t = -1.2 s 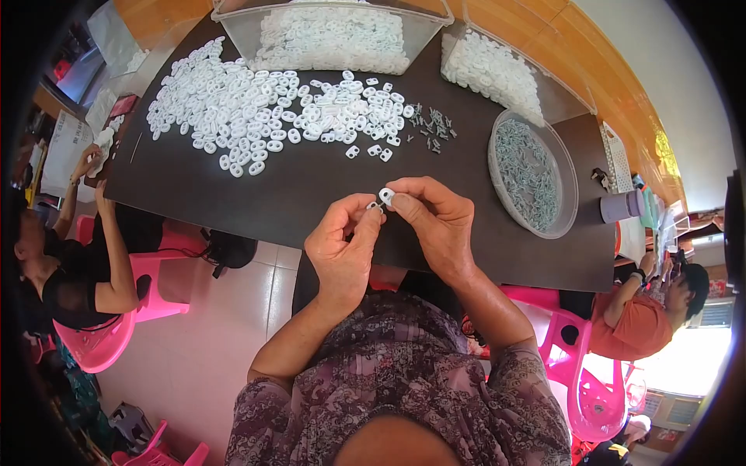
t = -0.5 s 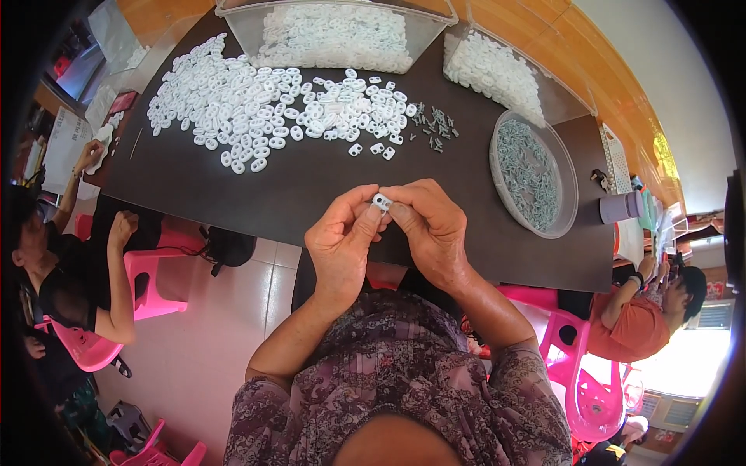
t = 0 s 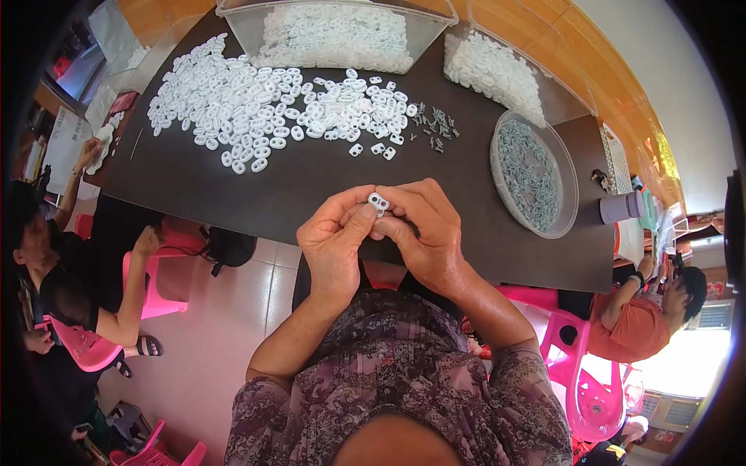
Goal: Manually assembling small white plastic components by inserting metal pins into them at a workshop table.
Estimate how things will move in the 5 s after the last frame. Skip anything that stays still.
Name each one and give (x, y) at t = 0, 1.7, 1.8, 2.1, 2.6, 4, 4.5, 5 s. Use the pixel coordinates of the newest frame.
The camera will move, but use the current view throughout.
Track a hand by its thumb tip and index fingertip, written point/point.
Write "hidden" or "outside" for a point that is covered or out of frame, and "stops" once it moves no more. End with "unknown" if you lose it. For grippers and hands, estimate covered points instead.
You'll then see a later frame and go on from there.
white oval plastic cover: (379, 202) (377, 213) (377, 213) (379, 221) (377, 222) (376, 228) stops
small white plastic clip: (379, 212) (377, 225) (377, 225) (378, 231) (377, 232) hidden hidden hidden
left hand: (369, 206)/(371, 186) (362, 217)/(369, 202) (362, 217)/(369, 203) (360, 226)/(366, 209) (361, 228)/(367, 210) (362, 232)/(366, 220) (357, 236)/(366, 226) (362, 237)/(367, 227)
right hand: (385, 222)/(384, 192) (376, 228)/(383, 201) (375, 229)/(383, 202) (372, 236)/(385, 207) (374, 234)/(382, 209) (374, 231)/(380, 215) (364, 238)/(381, 216) (372, 238)/(380, 222)

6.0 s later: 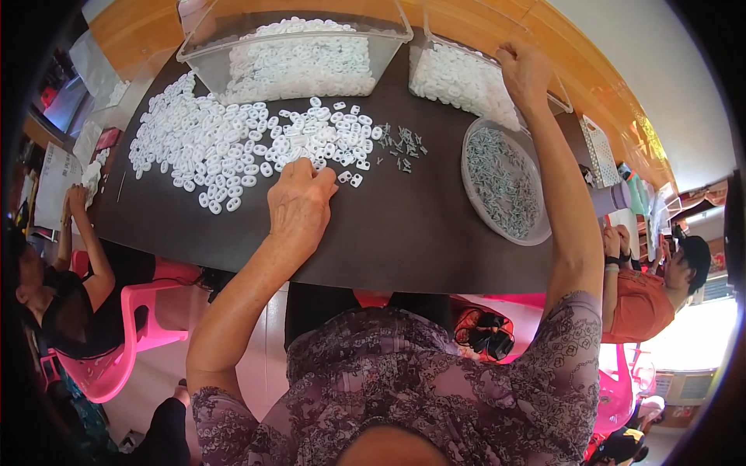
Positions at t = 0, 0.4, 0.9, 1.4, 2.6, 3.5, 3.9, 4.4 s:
small metal pin: hidden hidden hidden hidden hidden (384, 160) (378, 176) (368, 205)
left hand: (327, 189)/(324, 186) (321, 194)/(317, 187) (320, 206)/(315, 204) (316, 211)/(308, 209) (357, 189)/(358, 197) (371, 180)/(365, 184) (370, 154)/(367, 149) (349, 204)/(353, 204)
right hand: (499, 51)/(503, 48) (426, 119)/(422, 111) (387, 161)/(388, 159) (388, 163)/(388, 163) (367, 198)/(369, 182) (388, 167)/(387, 152) (408, 160)/(406, 149) (377, 209)/(375, 194)

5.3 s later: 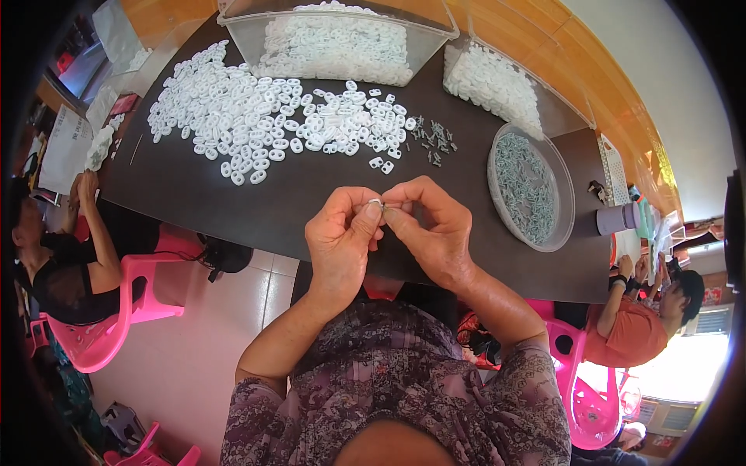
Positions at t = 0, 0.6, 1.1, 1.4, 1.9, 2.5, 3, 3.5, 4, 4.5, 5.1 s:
small white plastic clip: (374, 205) (369, 209) (368, 210) (367, 211) (365, 213) (366, 212) (357, 209) (345, 207) (348, 210) (349, 211) (343, 208)
small metal pin: (384, 206) (378, 206) (376, 206) (376, 208) hidden hidden (366, 208) (354, 204) (357, 207) (358, 210) (352, 205)
left hand: (380, 204)/(382, 203) (371, 208)/(375, 205) (366, 210)/(371, 205) (365, 211)/(370, 205) (362, 214)/(365, 208) (365, 214)/(368, 209) (354, 210)/(359, 204) (341, 208)/(346, 199) (342, 212)/(345, 202) (346, 215)/(348, 203) (340, 208)/(344, 199)
right hand: (393, 212)/(389, 199) (387, 212)/(384, 199) (385, 208)/(382, 199) (387, 209)/(384, 203) (381, 210)/(379, 211) (379, 209)/(378, 212) (388, 186)/(382, 182) (386, 131)/(376, 125) (335, 140)/(324, 134) (351, 148)/(339, 145) (374, 154)/(365, 148)

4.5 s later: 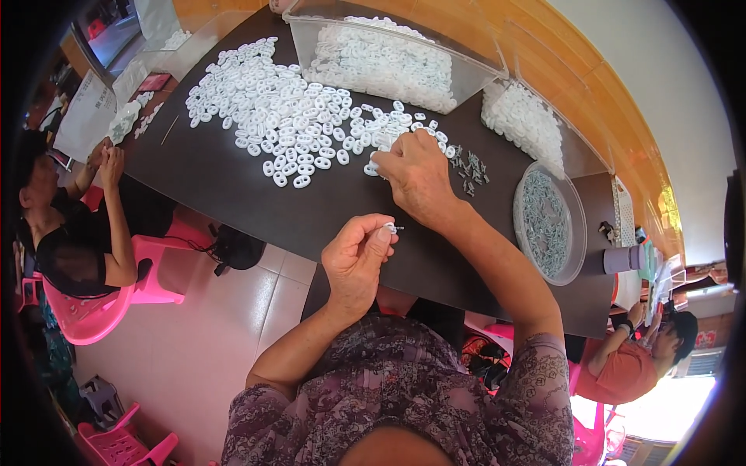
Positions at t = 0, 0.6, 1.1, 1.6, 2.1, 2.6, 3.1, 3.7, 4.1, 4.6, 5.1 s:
small white plastic clip: (389, 228) (385, 224) (391, 211) (406, 202) (401, 210) (405, 223) (406, 230) (404, 231) (404, 228) (406, 229) (409, 232)
small metal pin: (399, 228) (394, 222) (401, 212) (411, 205) (409, 210) (412, 219) (410, 224) (408, 225) hidden hidden hidden
white oval plastic cover: hidden (409, 182) (415, 203) (416, 189) (421, 202) (423, 213) (415, 217) (414, 218) stops
left hand: (387, 231)/(389, 220) (383, 225)/(386, 216) (389, 213)/(391, 204) (400, 202)/(403, 199) (399, 207)/(403, 201) (403, 221)/(405, 212) (403, 225)/(403, 218) (402, 228)/(401, 218) (401, 227)/(401, 216) (402, 225)/(401, 206) (400, 226)/(404, 209)
right hand: (393, 167)/(383, 163) (418, 177)/(409, 170) (424, 200)/(416, 191) (424, 193)/(417, 183) (429, 197)/(419, 195) (430, 209)/(418, 205) (424, 215)/(415, 208) (423, 214)/(414, 206) (420, 216)/(413, 209) (421, 220)/(413, 212) (411, 240)/(414, 215)

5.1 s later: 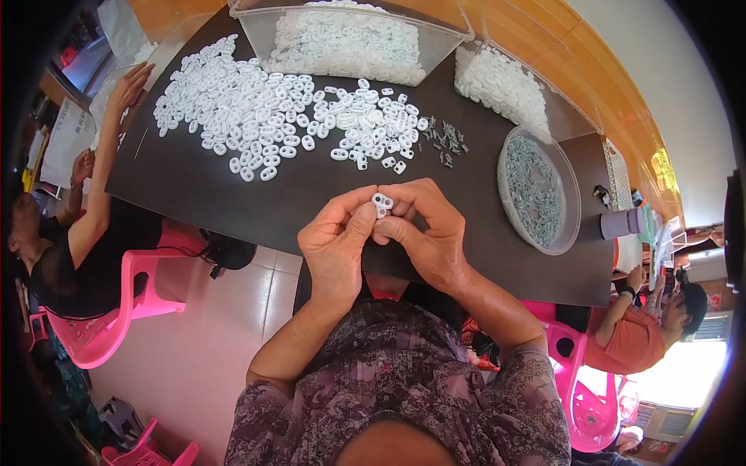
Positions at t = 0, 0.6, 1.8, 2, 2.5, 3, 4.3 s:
white oval plastic cover: (382, 202) (381, 206) (376, 212) (379, 214) (375, 227) (375, 231) hidden
left hand: (370, 207)/(374, 189) (372, 213)/(374, 189) (363, 214)/(369, 198) (365, 220)/(371, 200) (359, 232)/(366, 215) (360, 233)/(367, 217) (354, 191)/(366, 184)
right hand: (385, 221)/(384, 194) (383, 227)/(385, 195) (378, 230)/(379, 203) (381, 227)/(383, 201) (374, 233)/(382, 212) (377, 234)/(382, 218) (474, 150)/(475, 141)

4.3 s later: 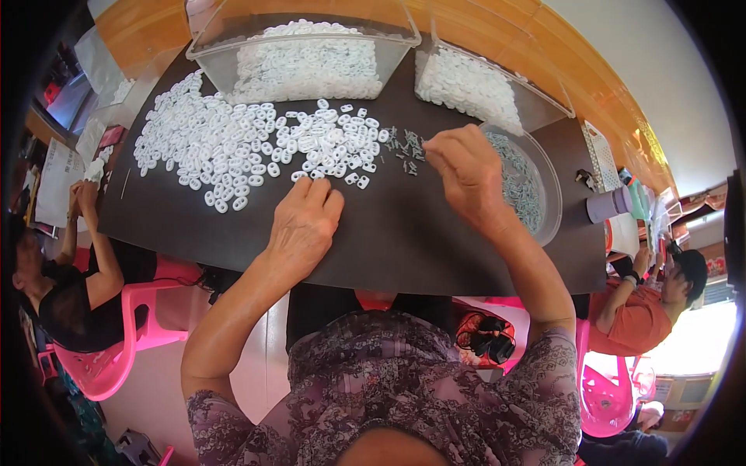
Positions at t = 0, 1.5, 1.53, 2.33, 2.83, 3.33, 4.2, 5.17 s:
small white plastic clip: hidden (350, 226) (351, 226) (349, 233) (346, 234) (347, 215) (343, 216) (375, 233)
small metal pin: hidden (361, 225) (361, 225) (356, 231) (357, 222) (357, 213) (354, 215) (382, 231)
left hand: (323, 211)/(332, 202) (348, 221)/(354, 220) (349, 222)/(355, 221) (352, 232)/(355, 230) (350, 231)/(353, 232) (345, 211)/(350, 211) (341, 215)/(346, 212) (369, 228)/(374, 226)
right hand: (434, 155)/(433, 147) (373, 226)/(371, 218) (372, 228)/(370, 220) (360, 236)/(361, 225) (356, 234)/(357, 225) (399, 137)/(397, 128) (399, 130)/(394, 131) (399, 236)/(387, 218)

